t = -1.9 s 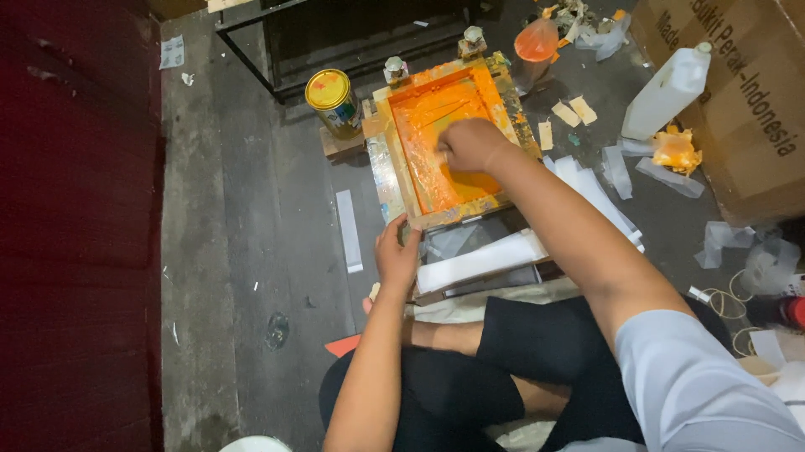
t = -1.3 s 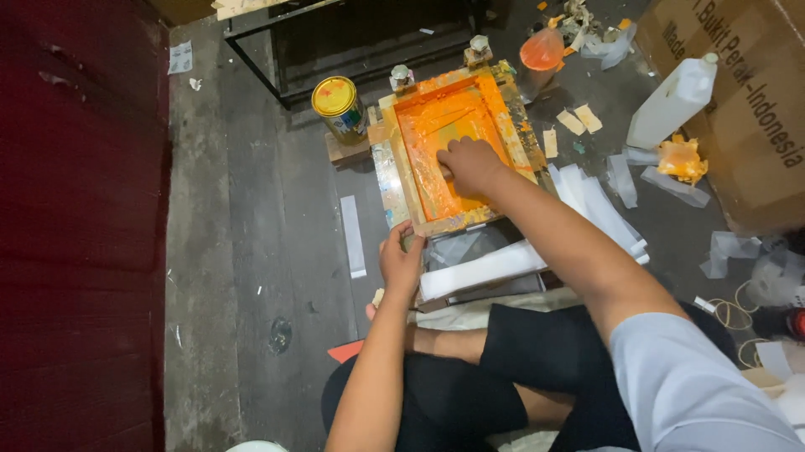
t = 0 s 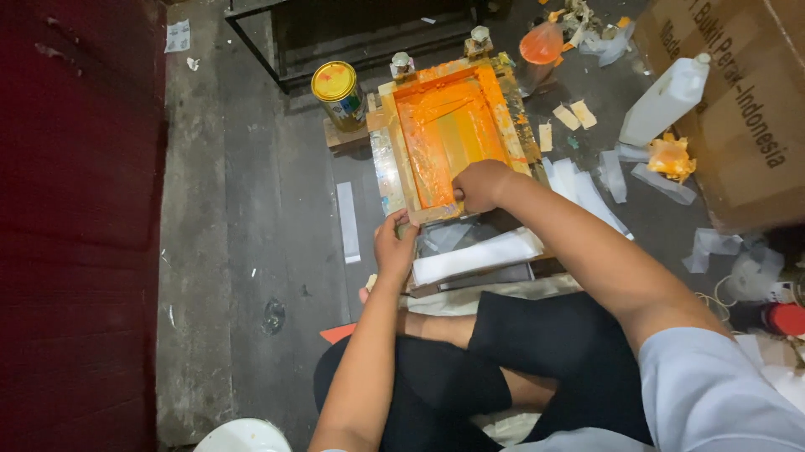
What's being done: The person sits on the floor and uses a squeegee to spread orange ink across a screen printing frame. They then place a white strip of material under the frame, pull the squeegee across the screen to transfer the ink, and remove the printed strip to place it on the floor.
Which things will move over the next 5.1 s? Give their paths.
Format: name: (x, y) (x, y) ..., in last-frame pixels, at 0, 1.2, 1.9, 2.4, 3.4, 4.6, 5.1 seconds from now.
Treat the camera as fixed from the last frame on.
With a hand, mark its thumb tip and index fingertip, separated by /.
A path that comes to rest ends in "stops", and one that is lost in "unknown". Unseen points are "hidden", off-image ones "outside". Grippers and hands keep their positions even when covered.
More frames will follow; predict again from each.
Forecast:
wooden squeegee: (473, 192) (471, 198) (455, 137) (460, 184) (472, 181) (466, 177) (455, 134)
right hand: (468, 205)/(462, 199) (469, 208)/(464, 205) (442, 153)/(440, 141) (450, 193)/(452, 192) (466, 189)/(464, 188) (465, 181)/(455, 187) (448, 150)/(438, 138)

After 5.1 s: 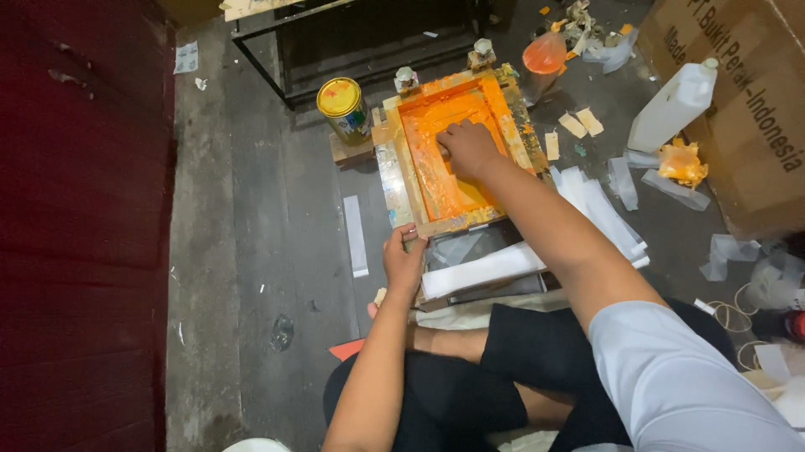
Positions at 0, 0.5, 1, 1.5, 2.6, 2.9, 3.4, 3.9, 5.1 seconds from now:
wooden squeegee: (460, 144) (473, 189) (462, 139) (470, 195) (496, 193) (554, 189) (539, 184) (536, 184) (549, 135)
wooden screen printing frame with orange ink: (458, 151) (458, 151) (458, 151) (458, 151) (458, 151) (458, 151) (458, 151) (459, 146) (461, 129)
left hand: (424, 238)/(416, 228) (423, 238)/(414, 227) (423, 236)/(416, 226) (421, 236)/(413, 226) (422, 236)/(414, 224) (426, 238)/(416, 224) (429, 250)/(419, 227) (433, 253)/(419, 229) (480, 237)/(483, 220)
right hand: (454, 161)/(443, 149) (472, 194)/(464, 194) (449, 158)/(446, 144) (466, 203)/(463, 205) (496, 204)/(472, 190) (554, 206)/(534, 180) (521, 209)/(511, 178) (511, 210)/(509, 180) (518, 173)/(525, 144)

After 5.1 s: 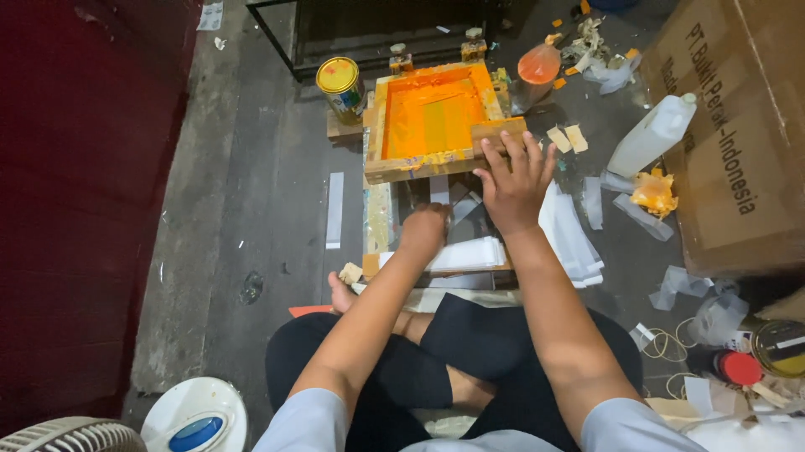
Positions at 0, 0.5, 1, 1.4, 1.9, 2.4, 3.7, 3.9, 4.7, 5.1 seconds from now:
wooden squeegee: (498, 136) (493, 143) (490, 174) (497, 182) stops
wooden screen printing frame with orange ink: (434, 121) (433, 122) (435, 135) stops
translucent white strip: (439, 192) (426, 214) (418, 217) (412, 206) (412, 200) (425, 197) (420, 214) (418, 213) (423, 212) (427, 212)
left hand: (440, 227)/(446, 212) (405, 239)/(406, 231) (368, 238)/(371, 231) (378, 235)/(378, 228) (395, 234)/(393, 226) (401, 236)/(400, 234) (382, 239)/(378, 234) (375, 237)/(371, 231) (362, 245)/(376, 227) (380, 242)/(376, 228)
right hand: (474, 169)/(483, 142) (471, 178)/(479, 152) (477, 200)/(470, 174) (471, 214)/(463, 173) (403, 229)/(410, 216) (414, 217)/(421, 212) (469, 191)/(465, 182) (469, 191)/(464, 183) (471, 184)/(471, 180) (471, 193)/(473, 173)

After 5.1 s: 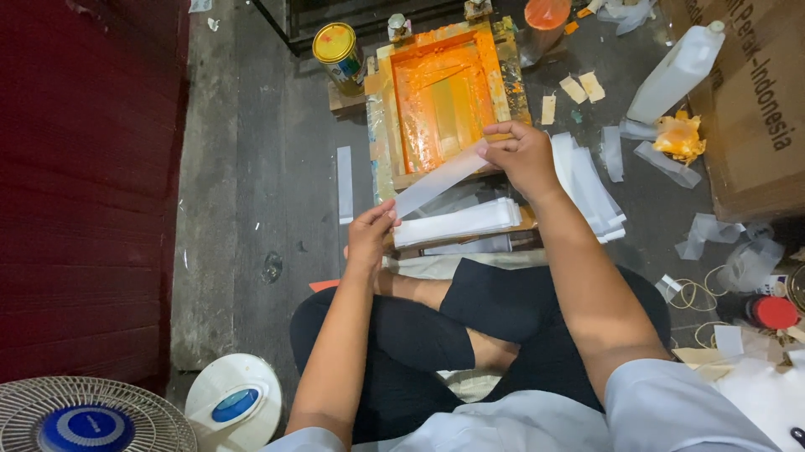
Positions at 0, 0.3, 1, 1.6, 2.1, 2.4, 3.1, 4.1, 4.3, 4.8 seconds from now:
translucent white strip: (439, 180) (442, 172) (460, 172) (453, 174) (368, 177) (346, 184) stops
left hand: (394, 214)/(389, 201) (402, 215)/(394, 199) (420, 218)/(409, 196) (408, 210)/(406, 197) (351, 219)/(351, 208) (339, 217)/(340, 211) (345, 222)/(348, 212) (335, 211)/(336, 206) (337, 201)/(332, 196) (418, 235)/(419, 228)
right hand: (482, 154)/(482, 133) (464, 148)/(469, 135) (430, 201)/(436, 179) (498, 141)/(493, 135) (388, 135)/(377, 132) (349, 146)/(343, 145) (341, 149)/(337, 147) (310, 193)/(292, 171) (373, 197)/(359, 178) (504, 205)/(498, 195)

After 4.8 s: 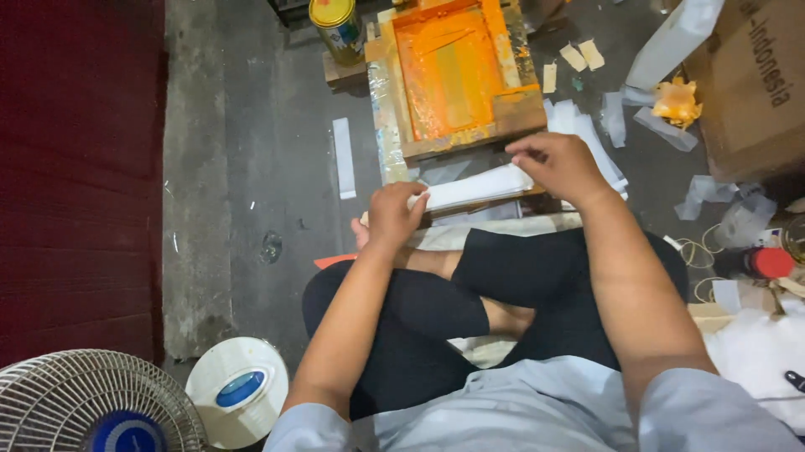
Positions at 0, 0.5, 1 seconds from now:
right hand: (516, 161)/(510, 151) (499, 194)/(489, 176) (504, 197)/(488, 177)

